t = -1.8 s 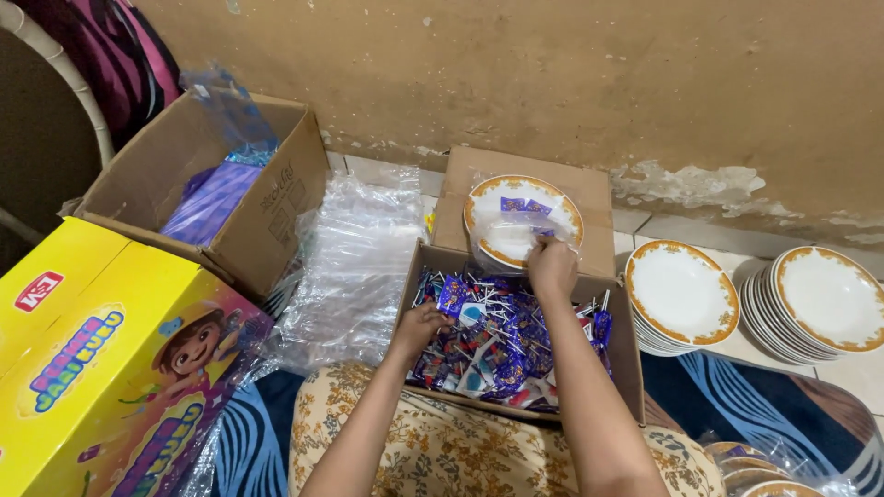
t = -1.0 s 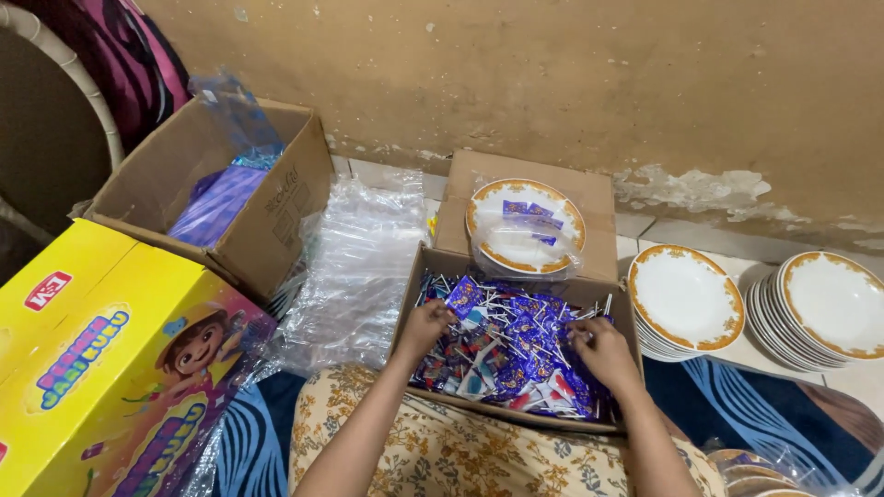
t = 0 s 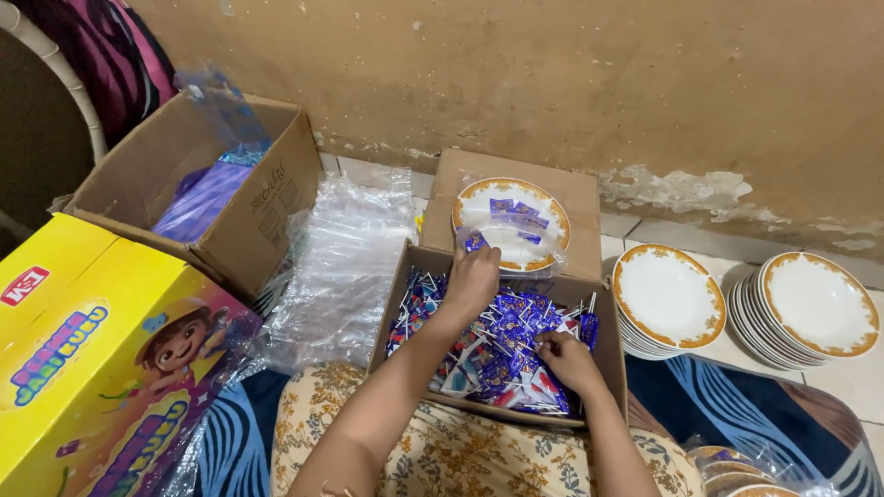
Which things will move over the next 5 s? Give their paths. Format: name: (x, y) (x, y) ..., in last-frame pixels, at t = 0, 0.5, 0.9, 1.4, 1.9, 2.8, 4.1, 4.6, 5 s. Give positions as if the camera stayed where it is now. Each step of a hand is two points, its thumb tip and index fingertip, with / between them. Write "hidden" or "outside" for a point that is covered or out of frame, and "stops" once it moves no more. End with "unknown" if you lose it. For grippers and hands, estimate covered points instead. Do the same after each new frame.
purple wrapped lollipop: hidden hidden hidden hidden hidden hidden hidden (512, 301) (514, 239)
left hand: (492, 266)/(494, 263) (500, 260)/(493, 259) (510, 256)/(498, 254) (516, 256)/(502, 243) (507, 259)/(507, 244) (487, 322)/(481, 313) (438, 317)/(438, 303) (428, 306)/(428, 303) (428, 304)/(427, 305)
right hand: (539, 353)/(536, 342) (537, 354)/(534, 343) (534, 354)/(532, 344) (534, 354)/(532, 344) (538, 362)/(540, 349) (565, 324)/(573, 331) (533, 356)/(539, 354) (525, 338)/(529, 333) (515, 264)/(520, 264)

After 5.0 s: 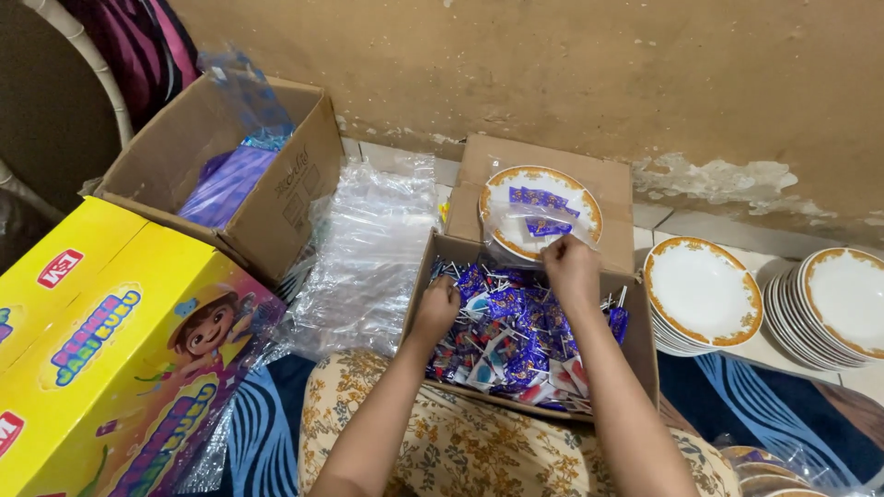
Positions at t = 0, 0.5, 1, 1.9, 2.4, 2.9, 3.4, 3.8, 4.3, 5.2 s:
purple wrapped lollipop: (471, 282) (471, 278) (473, 273) (503, 236) hidden hidden hidden hidden hidden hidden
left hand: (455, 292)/(453, 293) (456, 291)/(454, 292) (467, 294)/(465, 286) (518, 267)/(512, 244) (536, 253)/(521, 222) (545, 255)/(514, 235) (554, 267)/(523, 252) (551, 270)/(536, 248) (513, 337)/(519, 310) (471, 296)/(476, 281)
right hand: (547, 254)/(552, 254) (542, 231)/(548, 237) (516, 284)/(509, 276) (548, 354)/(545, 325) (545, 352)/(543, 327) (544, 352)/(541, 326) (543, 352)/(542, 326) (542, 357)/(546, 324) (557, 340)/(556, 322) (558, 315)/(561, 325)

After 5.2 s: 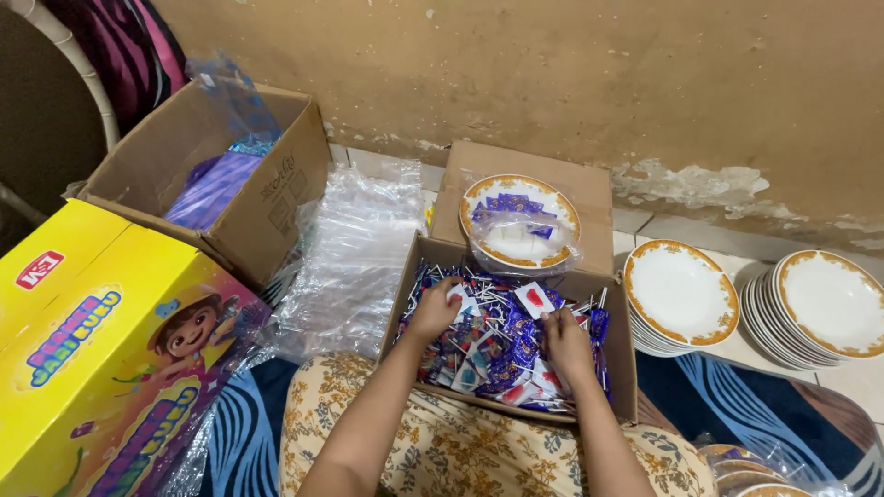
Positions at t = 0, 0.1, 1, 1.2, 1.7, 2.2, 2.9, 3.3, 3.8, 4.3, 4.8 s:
red lollipop in white-backed wrapper: (535, 298) (526, 302) (534, 241) hidden hidden hidden hidden hidden hidden hidden hidden
red lollipop in white-backed wrapper: (461, 300) (457, 296) (464, 302) (463, 303) (462, 300) (478, 296) (525, 232) hidden hidden hidden hidden
left hand: (457, 299)/(462, 283) (454, 297)/(453, 277) (458, 301)/(462, 295) (458, 302)/(462, 294) (459, 295)/(464, 284) (473, 290)/(464, 283) (473, 314)/(468, 314) (467, 324)/(467, 313) (498, 331)/(510, 317) (502, 322)/(504, 312) (455, 294)/(451, 288)
right hand: (542, 316)/(545, 327) (542, 315)/(545, 328) (536, 256)/(533, 271) (539, 247)/(544, 258) (534, 235)/(543, 246) (504, 321)/(500, 314) (532, 249)/(529, 246) (515, 238)/(522, 234) (569, 309)/(569, 304) (552, 336)/(553, 323) (556, 314)/(563, 310)

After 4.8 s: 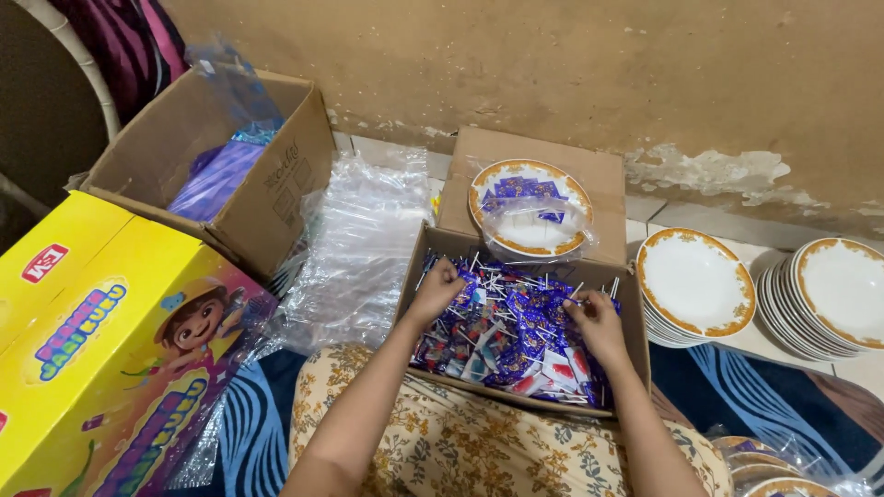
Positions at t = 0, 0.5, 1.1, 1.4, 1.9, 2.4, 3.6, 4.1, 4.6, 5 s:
purple wrapped lollipop: hidden (541, 312) (525, 319) (541, 259) (546, 217) hidden hidden hidden hidden hidden
purple wrapped lollipop: (463, 284) (452, 280) (446, 278) (449, 280) (447, 274) (458, 282) (466, 285) (492, 272) (521, 227) hidden
left hand: (460, 284)/(457, 279) (450, 292)/(447, 277) (443, 289)/(444, 269) (445, 289)/(447, 269) (444, 287)/(443, 264) (450, 290)/(451, 276) (460, 292)/(461, 274) (456, 270)/(467, 274) (455, 274)/(456, 275) (457, 278)/(457, 275)
right hand: (563, 304)/(570, 301) (561, 324)/(560, 316) (560, 329)/(551, 322) (568, 297)/(560, 284) (555, 237)/(553, 233) (542, 227)/(539, 225) (507, 296)/(500, 281) (526, 294)/(524, 289) (540, 254)/(542, 251) (529, 228)/(531, 225)

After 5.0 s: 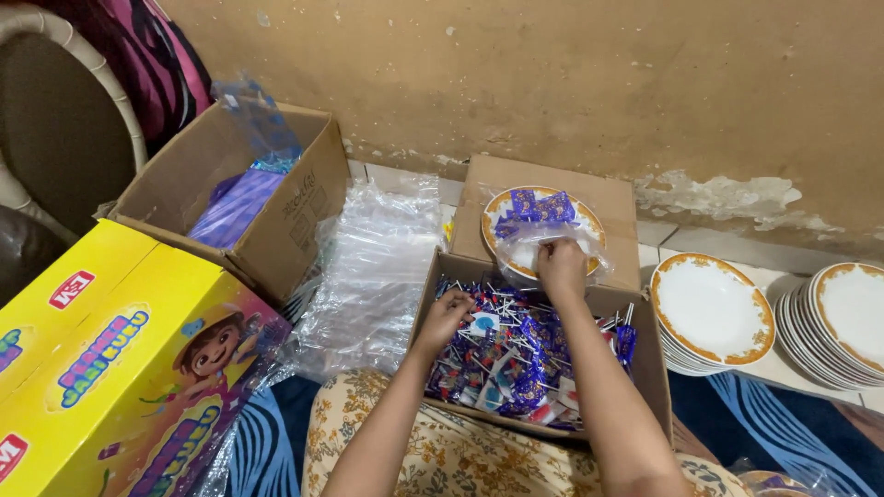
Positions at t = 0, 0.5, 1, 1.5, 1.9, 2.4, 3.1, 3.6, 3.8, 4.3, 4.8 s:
left hand: (473, 301)/(473, 299) (471, 304)/(473, 299) (500, 325)/(506, 320) (520, 347)/(535, 327) (515, 331)/(520, 315) (471, 310)/(472, 297) (473, 316)/(471, 306) (481, 316)/(473, 313) (477, 310)/(471, 306) (471, 319)/(471, 307) (470, 311)/(471, 305)
right hand: (544, 252)/(546, 249) (533, 269)/(523, 257) (603, 372)/(605, 353) (566, 356)/(567, 321) (588, 325)/(596, 318) (576, 329)/(581, 330) (585, 326)/(595, 327) (588, 331)/(589, 326) (577, 340)/(571, 334) (541, 367)/(537, 336) (557, 360)/(553, 340)

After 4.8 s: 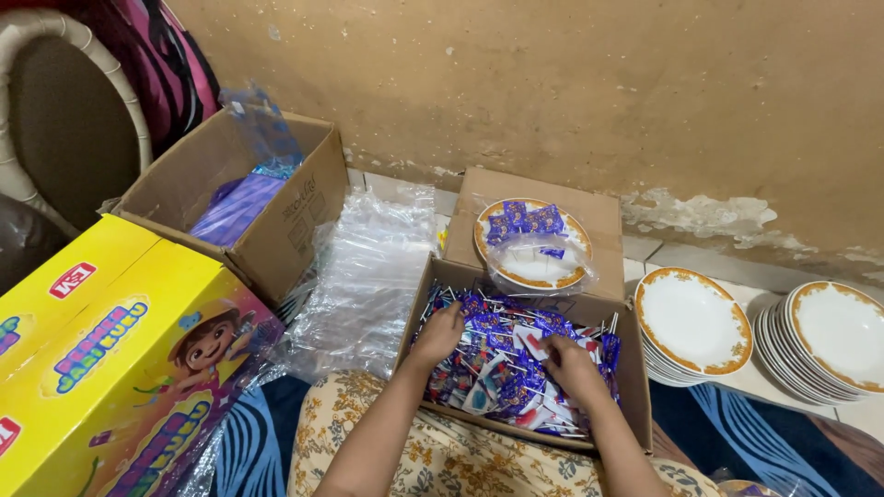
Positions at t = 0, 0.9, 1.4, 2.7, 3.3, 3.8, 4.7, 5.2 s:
purple wrapped lollipop: (472, 304) (467, 304) (462, 303) (511, 270) (520, 265) stops
red lollipop in white-backed wrapper: hidden hidden hidden hidden hidden hidden (497, 324) (475, 311)
left hand: (460, 317)/(461, 311) (459, 317)/(460, 304) (456, 314)/(454, 303) (452, 302)/(451, 305) (450, 307)/(450, 304) (486, 320)/(489, 303) (498, 332)/(499, 327) (483, 308)/(483, 305)
right hand: (545, 367)/(541, 347) (557, 357)/(548, 348) (542, 281)/(532, 274) (531, 283)/(533, 283) (529, 279)/(539, 265) (558, 354)/(554, 341) (568, 341)/(577, 331) (571, 340)/(578, 330)

